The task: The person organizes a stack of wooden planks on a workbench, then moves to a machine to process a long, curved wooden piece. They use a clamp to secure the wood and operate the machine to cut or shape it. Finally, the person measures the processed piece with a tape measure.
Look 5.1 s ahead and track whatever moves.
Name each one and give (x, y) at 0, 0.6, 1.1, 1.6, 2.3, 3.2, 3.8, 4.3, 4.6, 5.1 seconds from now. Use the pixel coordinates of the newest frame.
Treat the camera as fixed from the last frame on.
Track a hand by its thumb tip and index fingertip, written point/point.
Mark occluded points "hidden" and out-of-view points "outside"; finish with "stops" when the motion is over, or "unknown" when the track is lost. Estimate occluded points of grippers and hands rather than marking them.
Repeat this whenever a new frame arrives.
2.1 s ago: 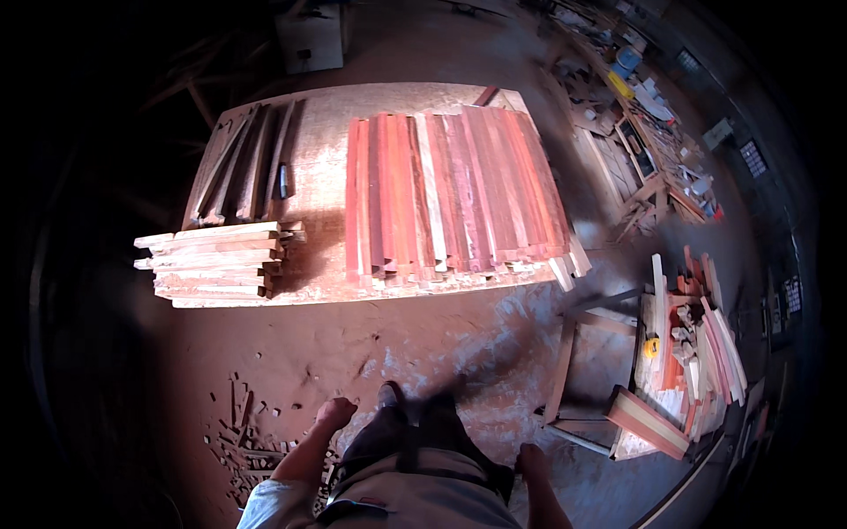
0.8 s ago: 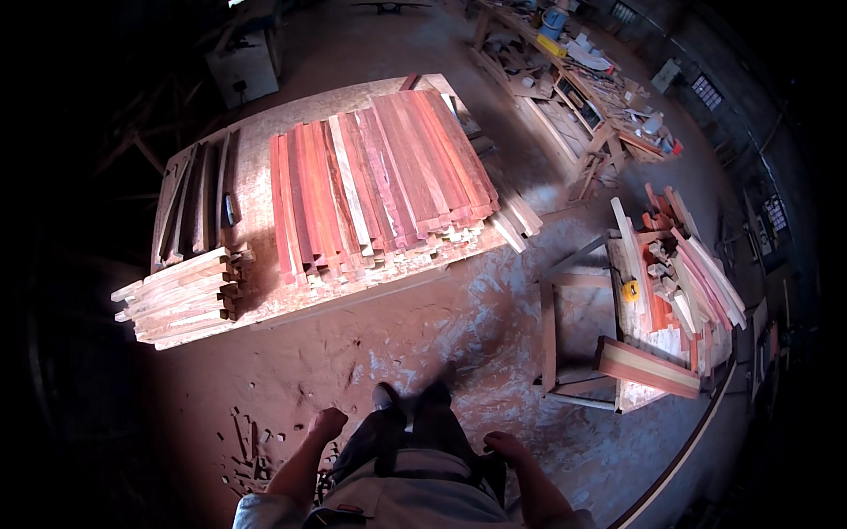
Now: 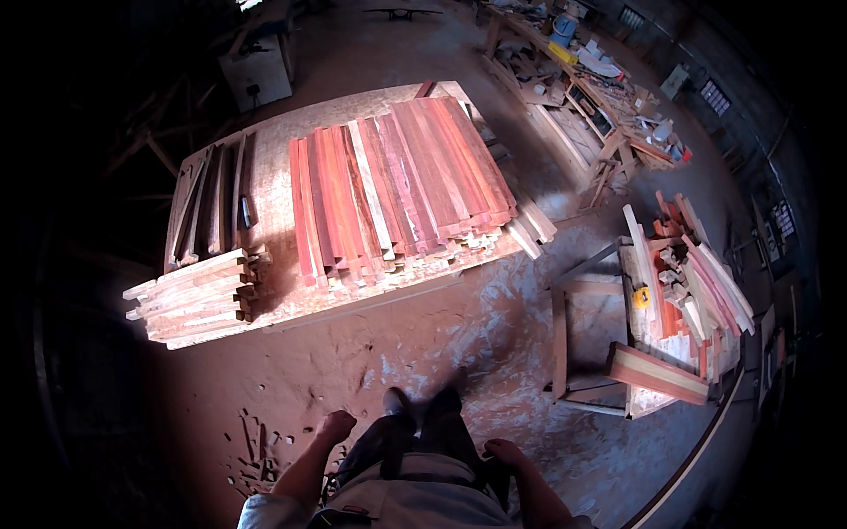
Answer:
left hand: (351, 423)/(348, 422) (358, 407)/(351, 399) (341, 407)/(333, 400) (350, 431)/(343, 424) (359, 374)/(361, 376) (342, 304)/(334, 280) (341, 301)/(328, 278) (341, 300)/(327, 274) (343, 297)/(327, 269) (332, 297)/(315, 263)
right hand: (485, 445)/(482, 448) (489, 433)/(486, 435) (481, 432)/(479, 434) (479, 438)/(478, 442) (534, 447)/(539, 444) (568, 428)/(564, 433) (575, 426)/(572, 426) (577, 421)/(575, 420) (576, 421)/(573, 421) (568, 429)/(572, 425)

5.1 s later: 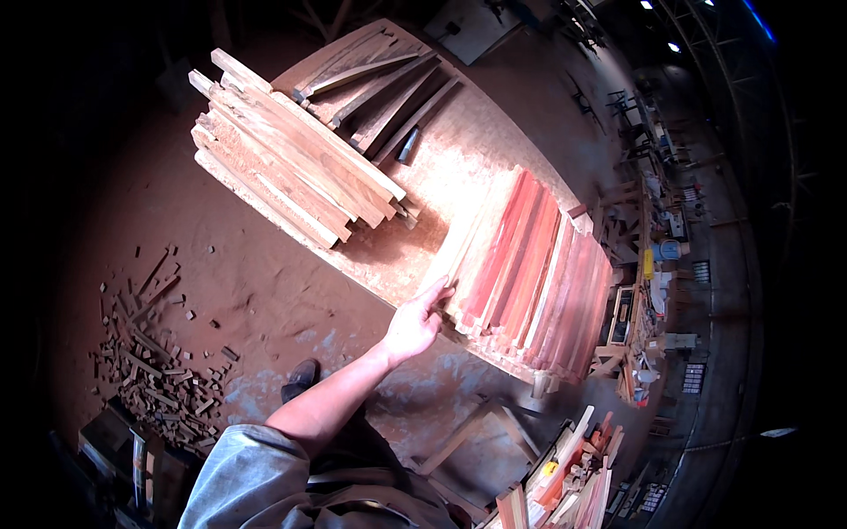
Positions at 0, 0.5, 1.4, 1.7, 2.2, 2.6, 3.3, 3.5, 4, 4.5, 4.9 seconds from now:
left hand: (431, 316)/(445, 276) (444, 317)/(460, 278) (303, 428)/(301, 408) (294, 414)/(289, 389) (368, 489)/(379, 470) (337, 482)/(353, 465) (531, 385)/(538, 379) (531, 378)/(539, 372) (535, 375)/(542, 369) (537, 376)/(549, 370) unknown
right hand: (434, 510)/(438, 508) (437, 506)/(436, 507) (406, 485)/(396, 473) (404, 514)/(398, 501) outside outside outside outside/(422, 528) outside/(416, 528) outside/(408, 526) outside/(410, 528)

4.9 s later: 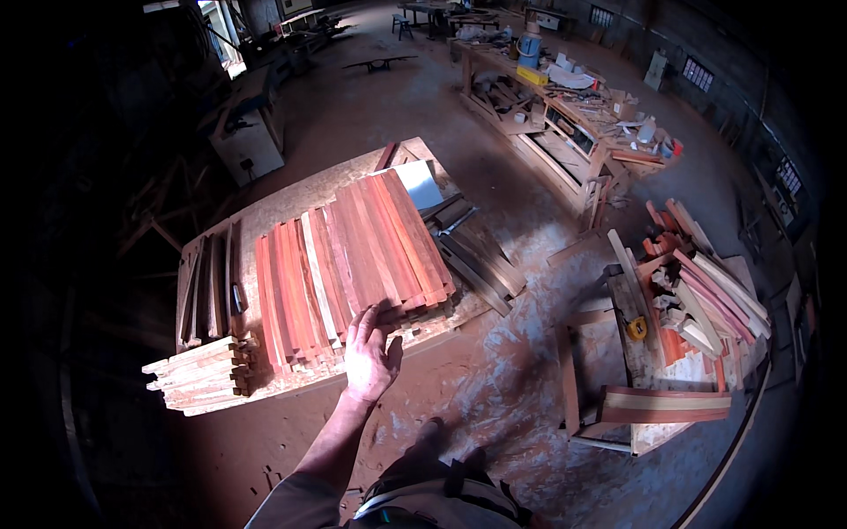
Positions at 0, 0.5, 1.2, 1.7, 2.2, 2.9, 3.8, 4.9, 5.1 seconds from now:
right hand: outside/(517, 521) outside/(518, 523) outside/(517, 524) outside/(516, 525) outside/(517, 525) outside/(514, 528) outside/(473, 528) outside outside

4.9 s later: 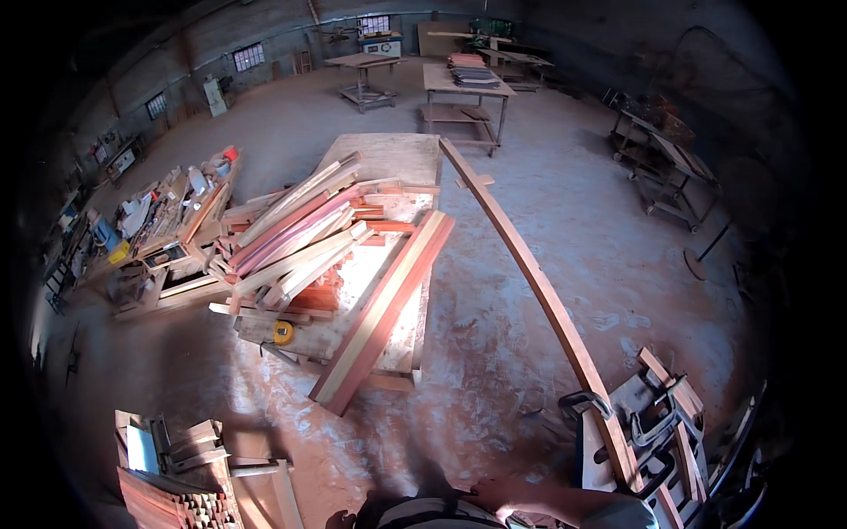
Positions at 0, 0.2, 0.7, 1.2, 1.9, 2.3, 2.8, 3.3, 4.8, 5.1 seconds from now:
left hand: (353, 513)/(345, 509) (341, 506)/(330, 501) (357, 409)/(322, 372) (355, 393)/(331, 363) (349, 390)/(326, 357) (342, 389)/(323, 354) (343, 392)/(325, 360) (320, 419)/(301, 405) (316, 402)/(325, 408) (317, 404)/(326, 410)
right hand: (491, 511)/(461, 496) (489, 511)/(464, 500) (468, 507)/(456, 497) (445, 507)/(453, 511) (455, 508)/(460, 507) (460, 512)/(463, 509) (473, 512)/(474, 511) (478, 518)/(479, 518) (467, 528)/(468, 521) outside/(471, 519)

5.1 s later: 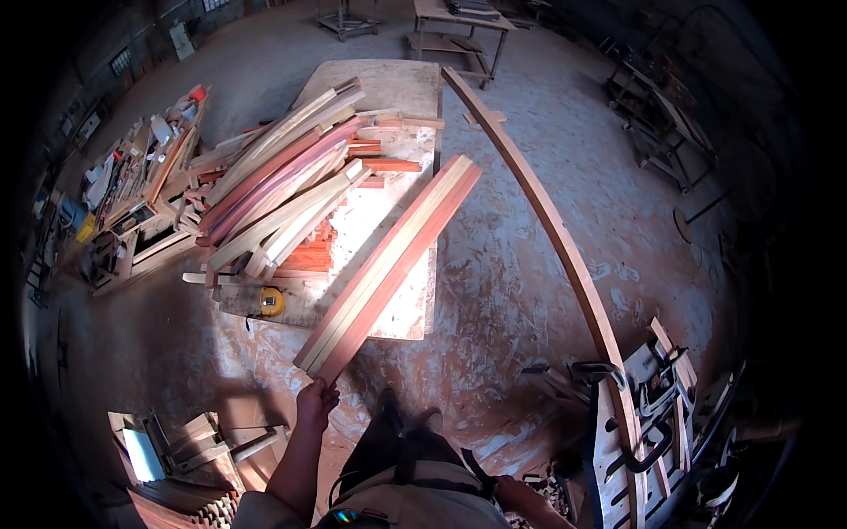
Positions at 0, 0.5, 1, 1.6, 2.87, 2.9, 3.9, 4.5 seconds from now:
long reddish wooden strip: (401, 272) (401, 276) (400, 276) (401, 278) (397, 395) (398, 396) (470, 359) (562, 432)
left hand: (320, 377)/(329, 382) (319, 385)/(328, 389) (319, 386)/(326, 388) (320, 385)/(326, 387) (360, 498)/(364, 492) (360, 498)/(364, 493) outside (170, 463)/(156, 454)
right hand: (488, 497)/(485, 484) (484, 494)/(485, 485) (487, 487)/(488, 481) (482, 493)/(484, 484) (408, 350)/(398, 364) (409, 351)/(400, 365) (451, 379)/(436, 376) (497, 473)/(486, 472)

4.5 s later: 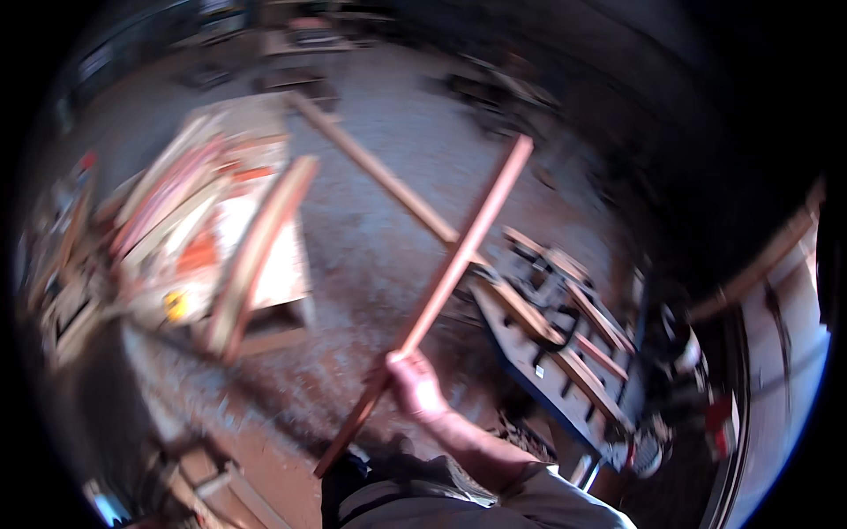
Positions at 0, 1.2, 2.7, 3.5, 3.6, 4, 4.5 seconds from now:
long reddish wooden strip: (434, 307) (649, 517) (641, 516) (639, 513) (641, 508) (634, 509) (626, 519)
left hand: (130, 492)/(117, 489) (584, 391)/(580, 382) (589, 390)/(584, 381) (575, 373)/(582, 367) (575, 372)/(582, 365) (579, 372)/(586, 365) (585, 378)/(590, 370)
right hand: (389, 356)/(382, 363) (627, 504)/(626, 501) outside/(668, 524) (670, 519)/(665, 512) (672, 513)/(667, 507) (664, 514)/(658, 510) (662, 525)/(657, 519)

